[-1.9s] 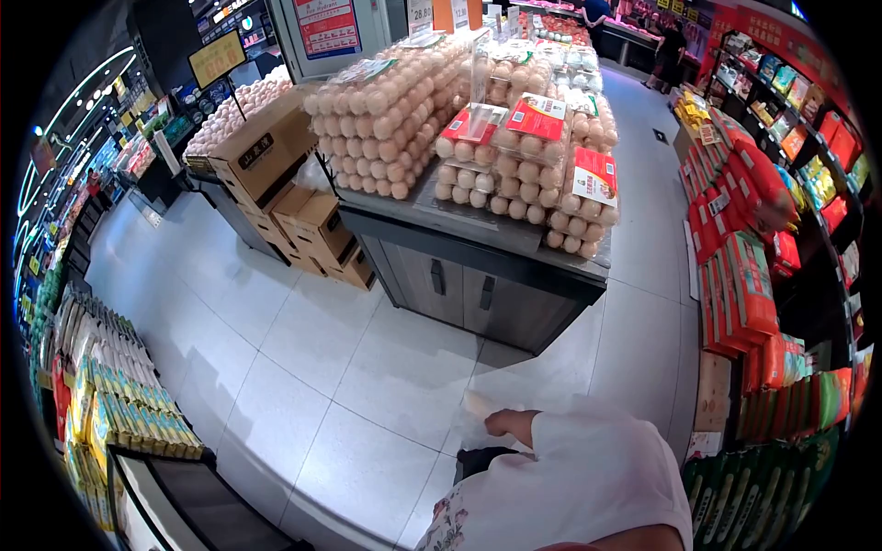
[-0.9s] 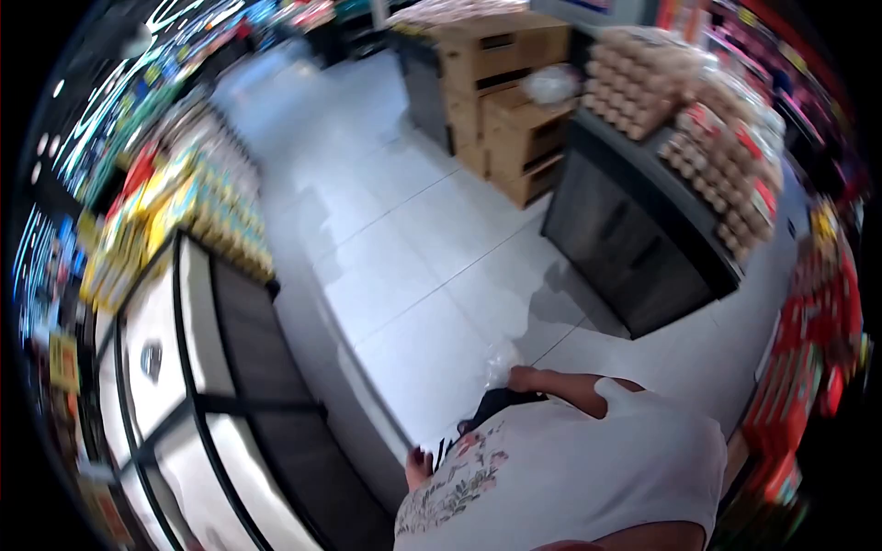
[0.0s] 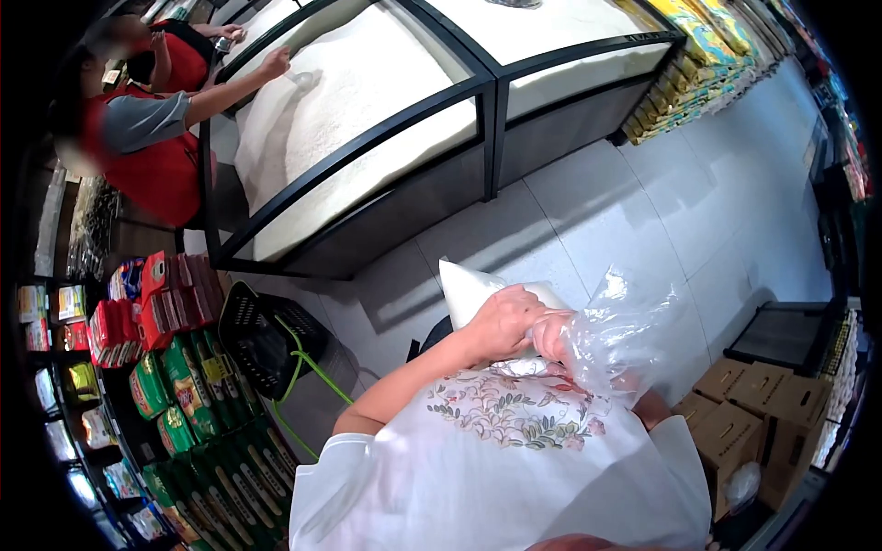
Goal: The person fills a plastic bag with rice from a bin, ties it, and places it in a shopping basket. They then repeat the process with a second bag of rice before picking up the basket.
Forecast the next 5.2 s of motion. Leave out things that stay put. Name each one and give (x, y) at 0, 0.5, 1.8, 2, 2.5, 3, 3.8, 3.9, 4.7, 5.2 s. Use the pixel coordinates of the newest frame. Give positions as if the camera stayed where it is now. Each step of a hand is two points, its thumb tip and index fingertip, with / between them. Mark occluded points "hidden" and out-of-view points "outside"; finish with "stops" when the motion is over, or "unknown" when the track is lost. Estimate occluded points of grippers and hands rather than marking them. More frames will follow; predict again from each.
large clear plastic bag: (544, 320) (374, 142) (330, 103) (338, 107) (358, 121) (366, 122) (337, 76) (345, 81) (364, 108) (345, 75)
left hand: (540, 336)/(553, 317) (382, 139)/(402, 141) (306, 86)/(311, 85) (309, 98)/(311, 104) (332, 170)/(333, 164) (338, 171)/(341, 173) (286, 120)/(287, 128) (290, 120)/(292, 126) (334, 148)/(332, 139) (298, 101)/(294, 100)
right hand: (547, 341)/(539, 325) (510, 131)/(493, 125) (391, 88)/(390, 98) (408, 80)/(409, 86) (433, 107)/(432, 102) (435, 109)/(440, 110) (398, 43)/(404, 48) (400, 47)/(404, 52) (399, 99)/(394, 94) (400, 47)/(403, 47)

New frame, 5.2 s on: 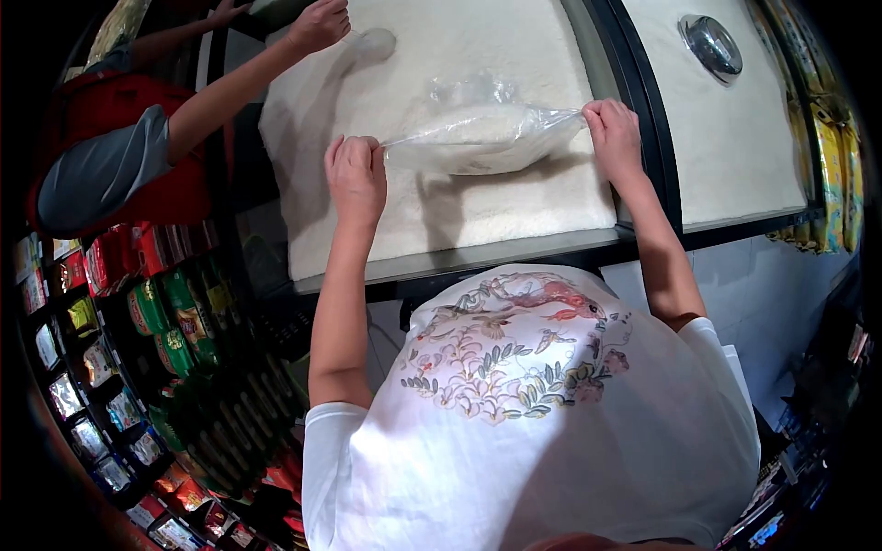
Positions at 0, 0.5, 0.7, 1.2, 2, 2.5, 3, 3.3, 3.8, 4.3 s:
large clear plastic bag: (482, 134) (481, 140) (482, 140) (469, 138) (476, 141) (500, 155) (503, 160) (490, 129) (471, 87) (466, 83)
left hand: (384, 150)/(380, 151) (398, 159)/(393, 150) (418, 160)/(414, 145) (378, 141)/(374, 144) (376, 151)/(371, 154) (434, 176)/(401, 142) (441, 233)/(430, 209) (343, 164)/(344, 164) (207, 111)/(191, 79) (175, 168)/(165, 128)
right hand: (585, 115)/(588, 115) (568, 144)/(569, 136) (536, 141)/(528, 127) (563, 124)/(566, 122) (560, 119)/(561, 117) (588, 114)/(591, 114) (584, 137)/(584, 127) (625, 78)/(612, 78) (687, 19)/(676, 18) (685, 39)/(669, 21)

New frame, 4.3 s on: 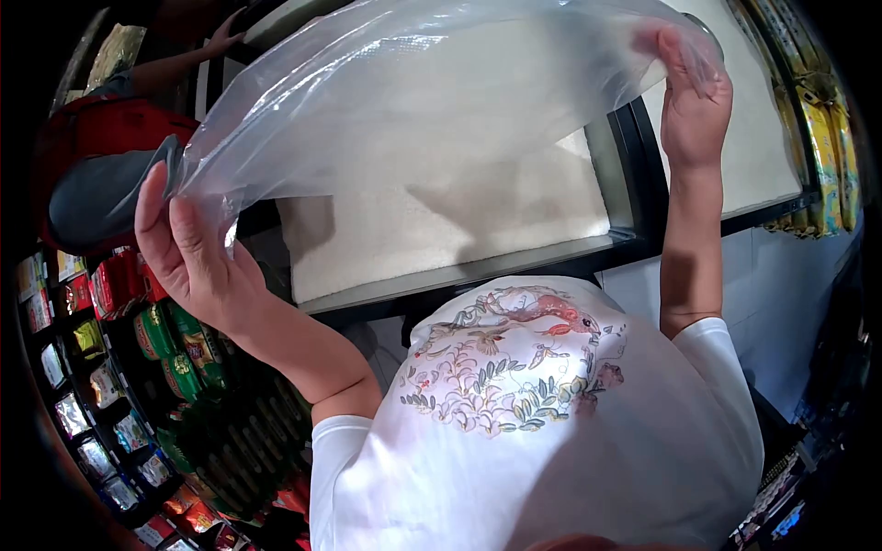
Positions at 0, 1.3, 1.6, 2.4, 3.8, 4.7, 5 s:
large clear plastic bag: (434, 103) (475, 215) (597, 197) (471, 154) (482, 253) (347, 386) (259, 385)
left hand: (183, 189)/(173, 154) (600, 218)/(611, 186) (607, 281)/(601, 145) (257, 124)/(210, 135) (466, 316)/(468, 305) (393, 446)/(377, 442) (389, 456)/(377, 453)
right hand: (646, 35)/(630, 20) (559, 171)/(516, 144) (623, 164)/(581, 135) (493, 203)/(483, 178) (508, 260)/(468, 236) (319, 337)/(299, 340) (239, 365)/(228, 365)

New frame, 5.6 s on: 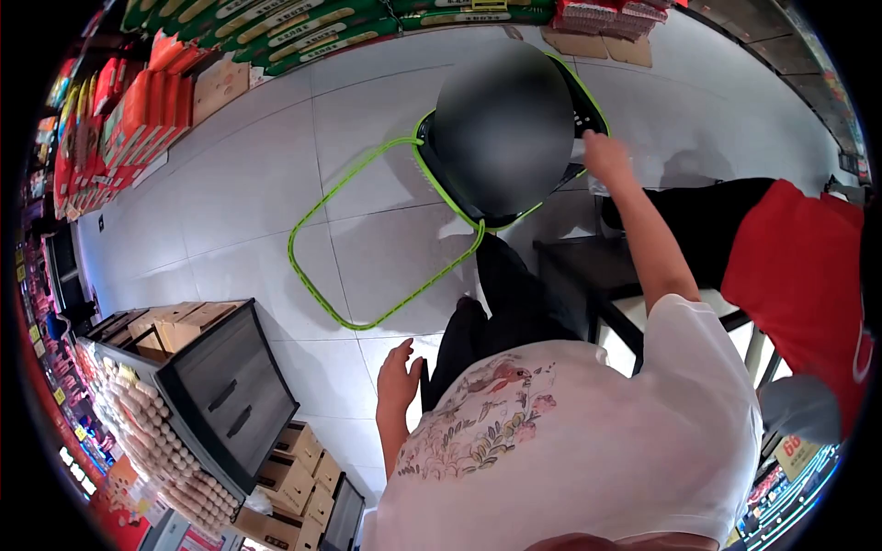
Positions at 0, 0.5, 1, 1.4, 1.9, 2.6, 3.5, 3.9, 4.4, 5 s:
large clear plastic bag: (524, 211) (465, 120) (491, 170) (511, 120) (529, 137) (504, 82) (506, 91) (518, 139) (508, 133) (508, 133)
small clear bag of grain: (481, 147) (481, 147) (481, 147) (481, 147) (481, 147) (481, 147) (481, 147) (488, 164) (497, 185) (530, 160)
left hand: (420, 361)/(411, 342) (433, 330)/(422, 314) (444, 309)/(435, 298) (450, 290)/(443, 281) (451, 290)/(444, 283) (457, 288)/(451, 285) (458, 283)/(451, 280) (457, 285)/(451, 285) (457, 284)/(451, 281) (453, 314)/(445, 308)
right hand: (590, 151)/(590, 141) (486, 161)/(491, 149) (487, 165)/(490, 167) (491, 135)/(483, 127) (564, 174)/(567, 173) (505, 137)/(505, 136) (539, 110)/(535, 106) (499, 180)/(502, 177) (510, 178)/(511, 182) (565, 165)/(561, 170)

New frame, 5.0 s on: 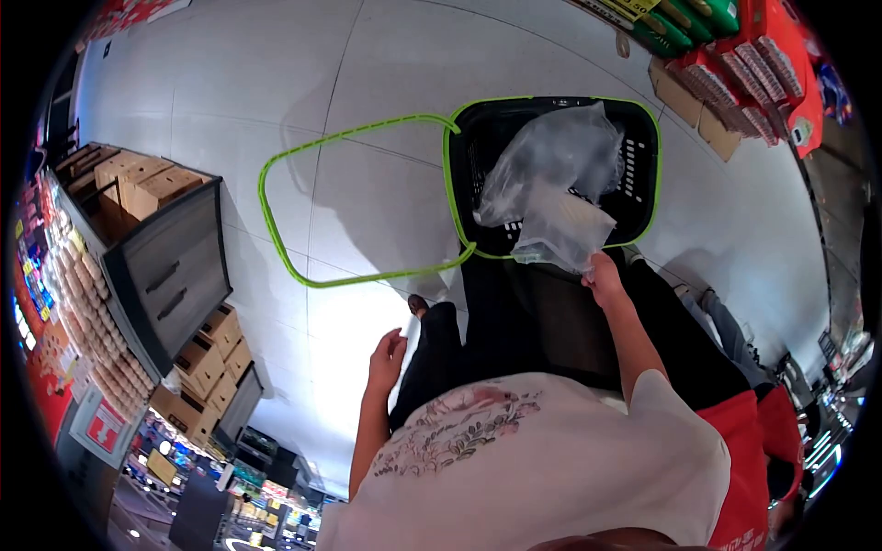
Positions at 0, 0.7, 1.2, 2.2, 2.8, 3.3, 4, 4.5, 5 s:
small clear bag of grain: (562, 230) (480, 426) (333, 472) (336, 482) (354, 501) (351, 505) (334, 489) (334, 489) (324, 491)
left hand: (405, 343)/(400, 329) (446, 388)/(414, 365) (355, 480)/(333, 472) (333, 486)/(340, 485) (356, 506)/(358, 503) (352, 508)/(352, 501) (343, 498)/(341, 496) (344, 496)/(343, 496) (332, 496)/(332, 494)
right hand: (592, 254)/(585, 254) (527, 442)/(514, 439) (357, 515)/(356, 512) outside outside (360, 507)/(354, 506) (342, 491)/(341, 489) (340, 497)/(338, 491) (334, 505)/(334, 498)

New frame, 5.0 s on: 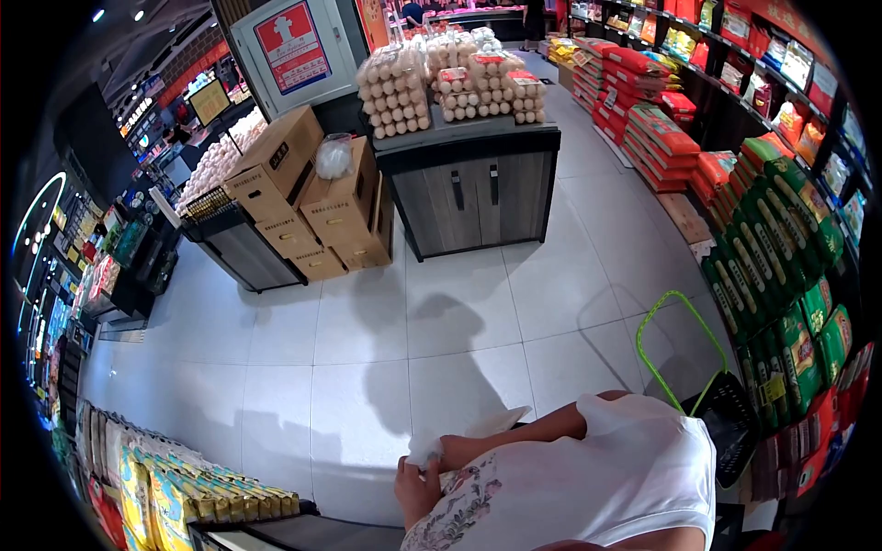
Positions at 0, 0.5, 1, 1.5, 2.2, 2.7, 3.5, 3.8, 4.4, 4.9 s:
small clear bag of grain: (448, 444) (455, 441) (481, 427) (450, 447) (440, 450) (444, 439) (407, 449) (382, 462) (347, 510) (310, 519)
left hand: (439, 462)/(420, 461) (450, 463)/(434, 467) (433, 472)/(425, 475) (409, 464)/(414, 459) (409, 460)/(409, 465) (405, 463)/(414, 485) (377, 482)/(386, 498) (356, 497)/(366, 513) (321, 528)/(332, 543) (288, 530)/(300, 539)
right hand: (428, 474)/(424, 468) (438, 473)/(445, 457) (435, 471)/(446, 458) (434, 472)/(433, 462) (440, 457)/(439, 447) (459, 393)/(457, 393) (395, 392)/(403, 399) (374, 406)/(385, 418) (331, 485)/(342, 481) (315, 506)/(323, 504)

